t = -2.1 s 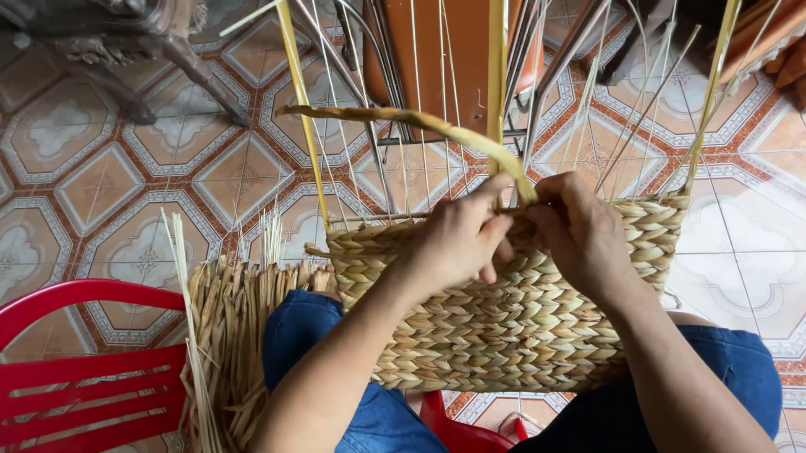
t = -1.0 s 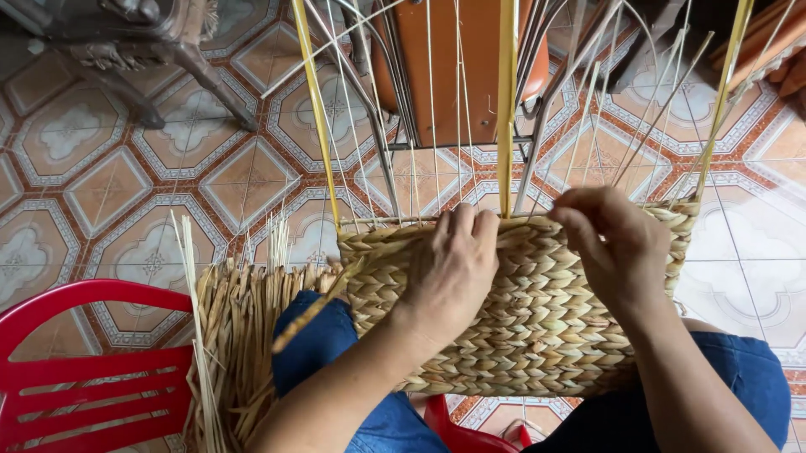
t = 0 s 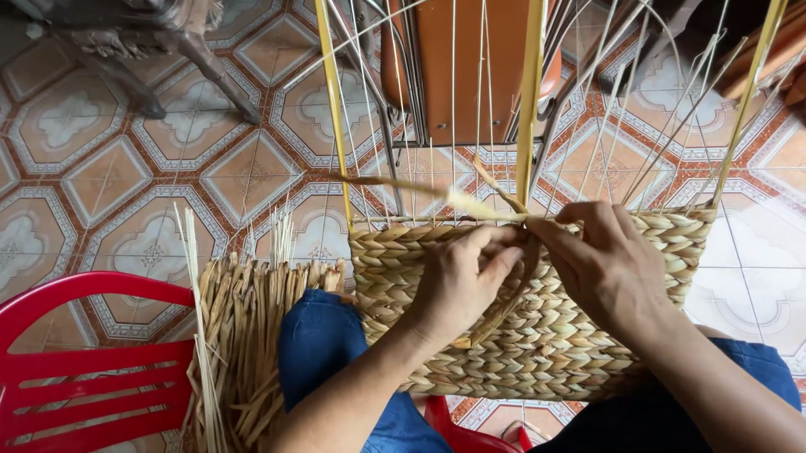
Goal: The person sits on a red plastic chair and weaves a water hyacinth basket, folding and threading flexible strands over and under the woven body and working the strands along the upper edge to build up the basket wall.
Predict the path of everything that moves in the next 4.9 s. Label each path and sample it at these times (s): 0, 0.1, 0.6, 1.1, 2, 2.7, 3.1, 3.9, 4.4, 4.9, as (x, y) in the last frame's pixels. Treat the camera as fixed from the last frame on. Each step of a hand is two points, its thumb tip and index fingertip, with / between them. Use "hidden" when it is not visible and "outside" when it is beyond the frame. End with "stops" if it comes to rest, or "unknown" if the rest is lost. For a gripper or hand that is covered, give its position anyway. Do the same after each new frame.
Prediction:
pale flat water hyacinth strand: (441, 195) (412, 206) (426, 238) (438, 260) (491, 314) (554, 186) (575, 93) (490, 205) (520, 220) (522, 227)
left hand: (514, 251)/(510, 234) (521, 246)/(513, 215) (528, 247)/(536, 232) (539, 241)/(538, 224) (546, 249)/(540, 242) (543, 244)/(536, 238) (503, 243)/(512, 241) (506, 244)/(506, 218) (515, 225)/(497, 220) (508, 236)/(503, 224)
right hand: (545, 244)/(534, 222) (556, 255)/(535, 228) (550, 165)/(536, 155) (531, 208)/(522, 206) (543, 213)/(534, 222) (578, 178)/(548, 175) (623, 116)/(651, 118) (530, 219)/(522, 220) (526, 209)/(516, 207) (530, 222)/(532, 230)

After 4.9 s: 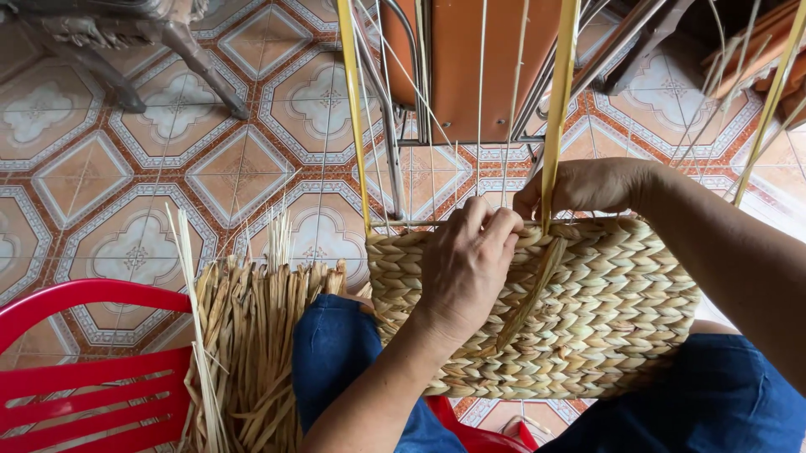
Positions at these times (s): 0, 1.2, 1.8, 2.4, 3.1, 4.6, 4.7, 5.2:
woven water hyacinth basket: (531, 311) (544, 304) (534, 306) (542, 305) (546, 306) (551, 308) (548, 310) (548, 314)
thick twisted water hyacinth strand: (524, 310) (524, 310) (524, 310) (534, 255) (434, 130) (362, 232) (379, 239) (369, 247)
pale flat water hyacinth strand: (526, 228) (529, 248) (476, 242) (447, 230) (396, 226) (477, 239) (476, 258) (501, 235)
left hand: (516, 237)/(512, 226) (535, 253)/(521, 251) (446, 258)/(445, 251) (525, 309)/(512, 235) (505, 225)/(494, 226) (499, 238)/(478, 193) (473, 235)/(452, 206) (481, 245)/(476, 230)
right hand: (532, 222)/(534, 230) (575, 228)/(595, 216) (571, 223)/(588, 213) (615, 221)/(606, 205) (536, 220)/(542, 206) (517, 224)/(516, 214) (516, 227)/(520, 221) (549, 222)/(552, 211)

